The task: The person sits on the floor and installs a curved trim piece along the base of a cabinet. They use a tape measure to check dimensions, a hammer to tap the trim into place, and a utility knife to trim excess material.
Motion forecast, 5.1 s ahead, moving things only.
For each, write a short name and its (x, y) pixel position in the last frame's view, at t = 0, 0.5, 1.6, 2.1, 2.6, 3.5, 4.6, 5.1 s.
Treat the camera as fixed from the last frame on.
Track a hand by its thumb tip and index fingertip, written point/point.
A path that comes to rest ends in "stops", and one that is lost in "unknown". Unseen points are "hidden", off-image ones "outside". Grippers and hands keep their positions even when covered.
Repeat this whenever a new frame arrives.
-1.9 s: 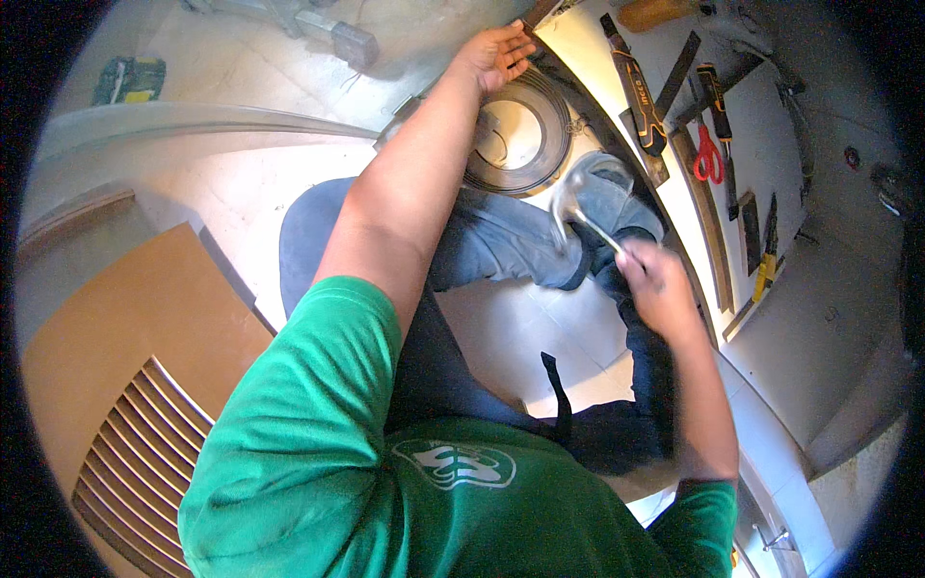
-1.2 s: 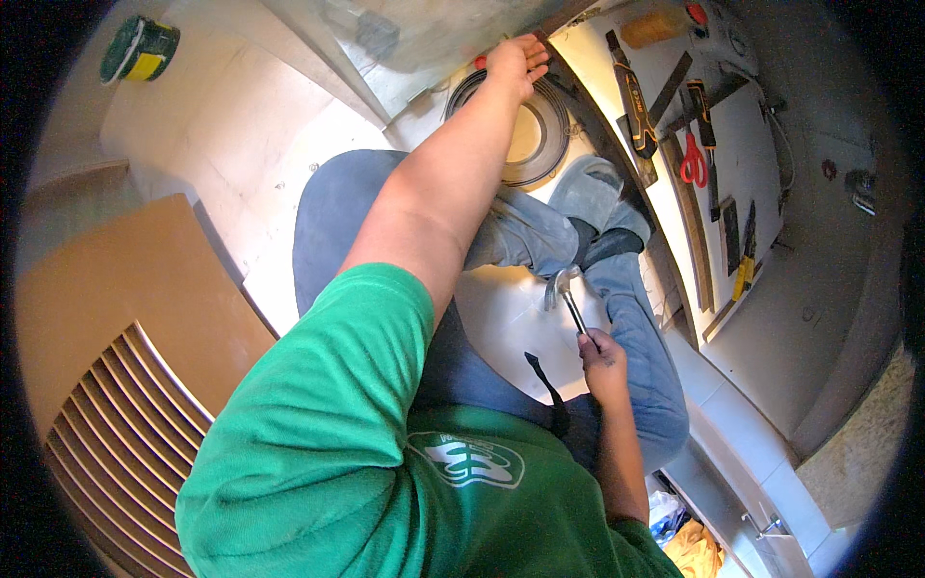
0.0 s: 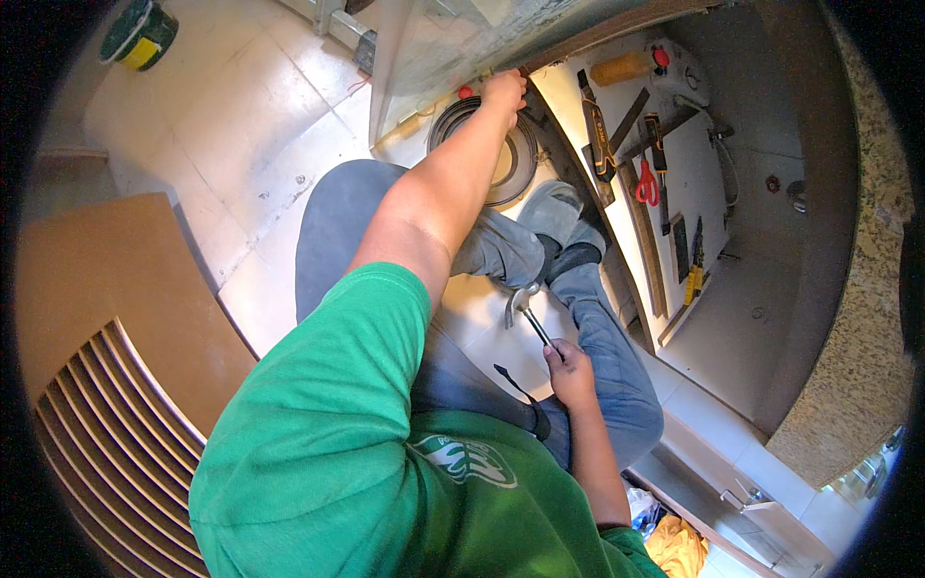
claw hammer with blue handle: (539, 329) (535, 330) (533, 332) (533, 330) (548, 315) (554, 309) (604, 312) (624, 323)
chisel with black and orange handle: (659, 166) (659, 166) (659, 166) (659, 166) (659, 166) (659, 166) (664, 174) (642, 212)
left hand: (519, 78)/(520, 71) (510, 77)/(516, 70) (513, 70)/(510, 67) (506, 72)/(511, 74) (588, 122)/(573, 114) (578, 116)/(554, 112) (643, 149)/(648, 148) (601, 225)/(584, 211)
right hand: (547, 351)/(549, 347) (546, 351)/(548, 347) (541, 350)/(541, 346) (540, 346)/(542, 343) (548, 333)/(545, 337) (556, 329)/(552, 328) (599, 319)/(591, 320) (616, 326)/(639, 311)

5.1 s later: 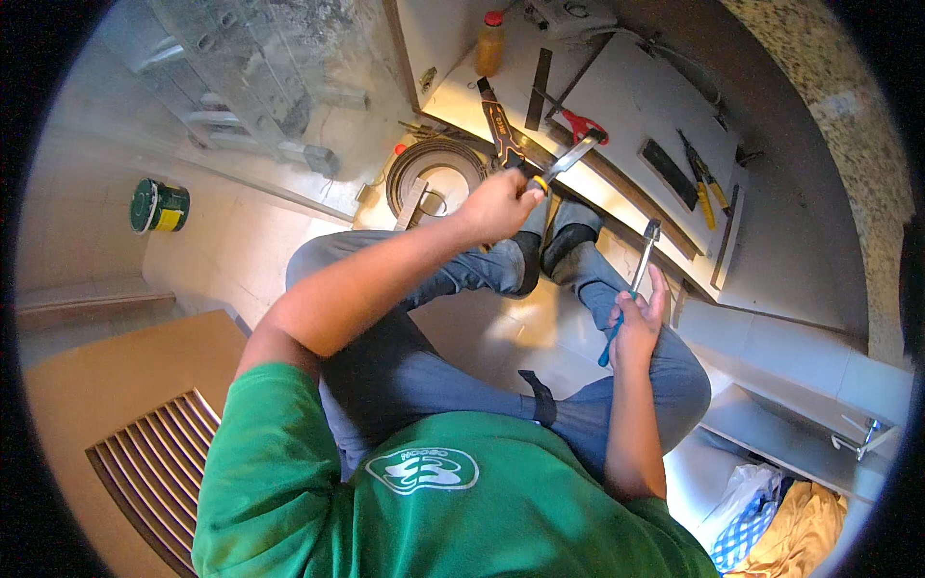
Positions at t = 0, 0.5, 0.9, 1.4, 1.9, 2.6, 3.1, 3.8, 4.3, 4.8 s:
claw hammer with blue handle: (634, 288) (631, 291) (627, 291) (621, 291) (619, 292) (623, 294) (620, 369) (637, 374) (627, 380) (619, 372)
black and orange utility knife: (499, 127) (499, 127) (499, 127) (499, 127) (501, 123) (543, 230) (569, 369) (546, 380) (532, 363) (532, 355)
chisel with black and orange handle: (559, 166) (615, 148) (626, 128) (617, 138) stops
left hand: (540, 202)/(524, 199) (606, 181)/(596, 167) (618, 147)/(610, 135) (544, 125)/(536, 116) (517, 132)/(485, 119) (552, 256)/(536, 232) (533, 311)/(576, 299) (563, 298)/(563, 298) (543, 330)/(550, 303) (548, 334)/(543, 288)
right hand: (623, 294)/(650, 267) (618, 301)/(641, 280) (615, 303)/(634, 282) (610, 301)/(627, 277) (609, 301)/(625, 277) (603, 290)/(593, 298) (590, 373)/(582, 339) (629, 365)/(605, 354) (618, 372)/(602, 365) (602, 364)/(588, 357)

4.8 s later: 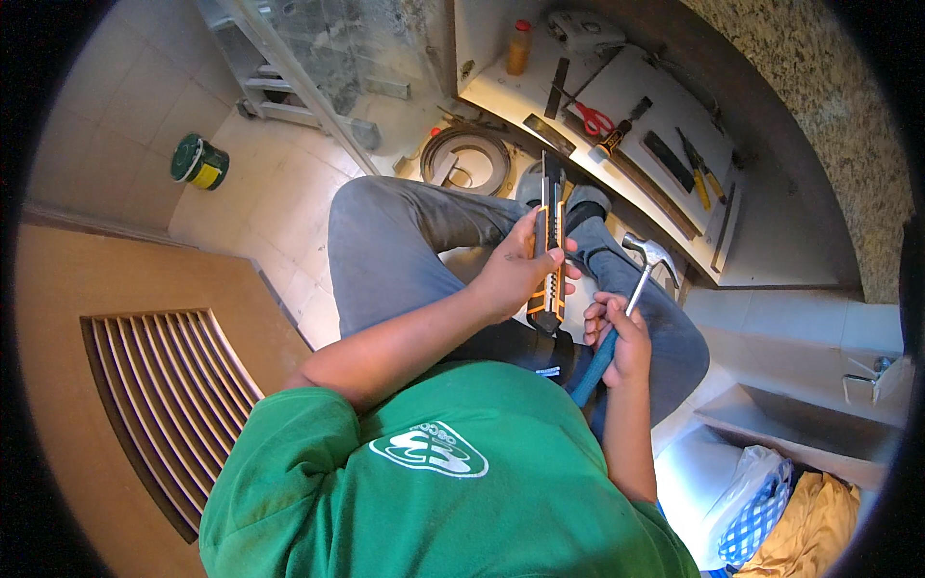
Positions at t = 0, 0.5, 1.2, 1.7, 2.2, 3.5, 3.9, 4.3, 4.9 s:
claw hammer with blue handle: (629, 309) (634, 317) (632, 316) (628, 316) (625, 321) (642, 262) (636, 231) (639, 254) (638, 261)
black and orange utility knife: (549, 253) (547, 239) (541, 272) (542, 281) (570, 302) (486, 156) (468, 110) stops
left hand: (562, 254)/(557, 220) (543, 230)/(546, 240) (546, 272)/(549, 260) (552, 295)/(553, 262) (556, 295)/(557, 278) (494, 142)/(505, 147) (486, 104)/(499, 104) stops
right hand: (613, 299)/(599, 296) (620, 305)/(607, 302) (618, 306)/(605, 303) (614, 305)/(602, 302) (614, 309)/(600, 304) (624, 261)/(616, 278) (620, 239)/(622, 253) (624, 264)/(632, 276) (622, 272)/(631, 282)

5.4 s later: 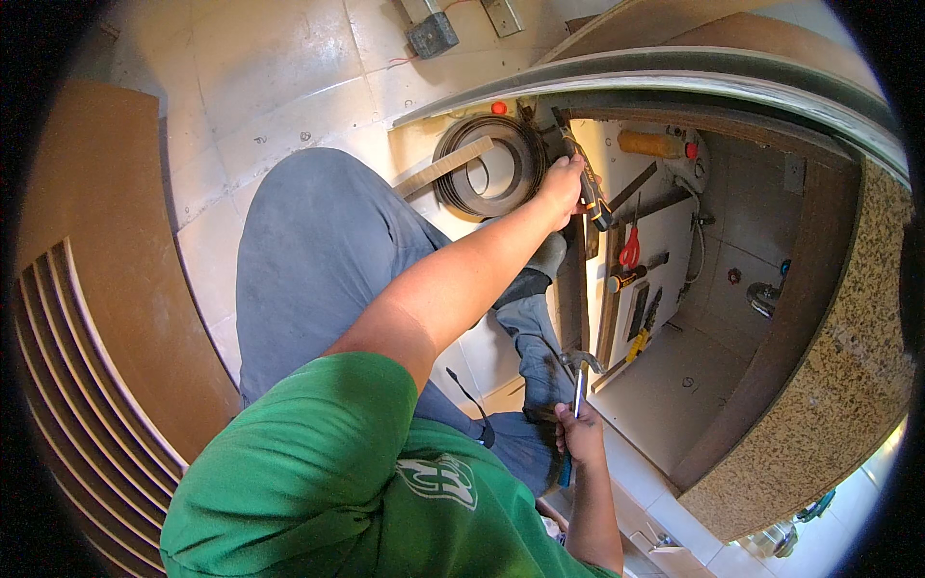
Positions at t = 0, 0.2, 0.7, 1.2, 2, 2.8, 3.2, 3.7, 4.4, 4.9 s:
claw hammer with blue handle: (575, 409) (574, 409) (570, 409) (568, 409) (566, 408) (563, 412) (561, 408) (559, 405) (554, 397) (530, 357)
right hand: (559, 406)/(562, 418) (557, 407)/(560, 418) (552, 406)/(554, 417) (550, 406)/(553, 417) (549, 405)/(551, 417) (546, 409)/(549, 419) (545, 406)/(547, 417) (544, 402)/(546, 415) (538, 398)/(538, 409) (528, 376)/(530, 376)

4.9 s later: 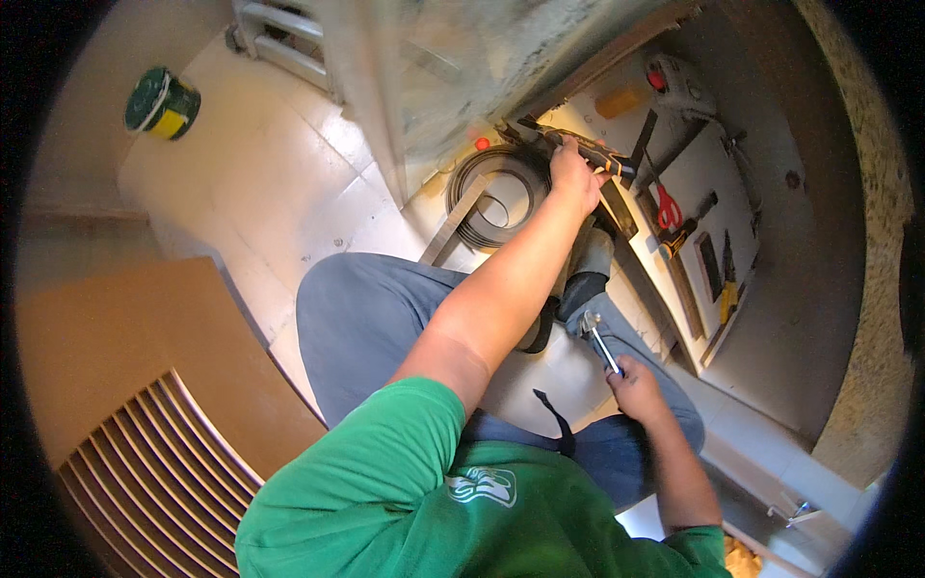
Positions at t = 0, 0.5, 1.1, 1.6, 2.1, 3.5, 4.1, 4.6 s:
claw hammer with blue handle: (607, 355) (588, 350) (585, 341) stops
black and orange utility knife: (581, 149) (582, 150) (588, 152) (588, 150) (590, 148) (561, 173) stops
left hand: (564, 136)/(584, 136) (561, 133)/(583, 134) (564, 134)/(588, 133) (563, 132)/(587, 133) (566, 132)/(589, 131) (537, 150)/(558, 153) (541, 151)/(565, 153) (542, 148)/(564, 149)
right hand: (610, 375)/(614, 374) (593, 367)/(595, 362) (592, 360)/(594, 355) (595, 359)/(597, 352) (595, 356)/(598, 352) stops

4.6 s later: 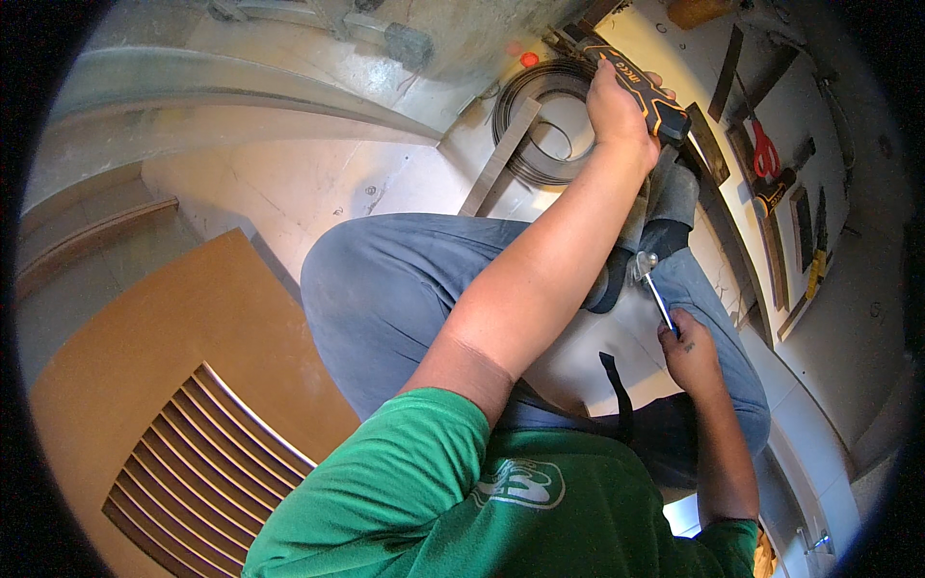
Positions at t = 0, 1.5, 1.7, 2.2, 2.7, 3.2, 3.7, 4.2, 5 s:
claw hammer with blue handle: (661, 303) (659, 304) (660, 304) (659, 304) (659, 304) (657, 305) (654, 304) (655, 302) (651, 281)
black and orange utility knife: (633, 88) (635, 83) (636, 84) (635, 84) (635, 83) (647, 78) (660, 73) (665, 75) (674, 71)
left hand: (600, 62)/(630, 64) (599, 56)/(629, 54) (598, 57)/(628, 55) (599, 55)/(630, 54) (598, 56)/(629, 53) (604, 48)/(634, 47) (622, 44)/(650, 44) (627, 47)/(655, 46) (633, 45)/(657, 48)
right hand: (664, 329)/(669, 327) (663, 328)/(668, 327) (663, 330)/(668, 329) (663, 330)/(668, 325) (661, 330)/(665, 325) (660, 331)/(665, 327) (657, 330)/(662, 324) (658, 331)/(663, 323) (651, 299)/(656, 297)

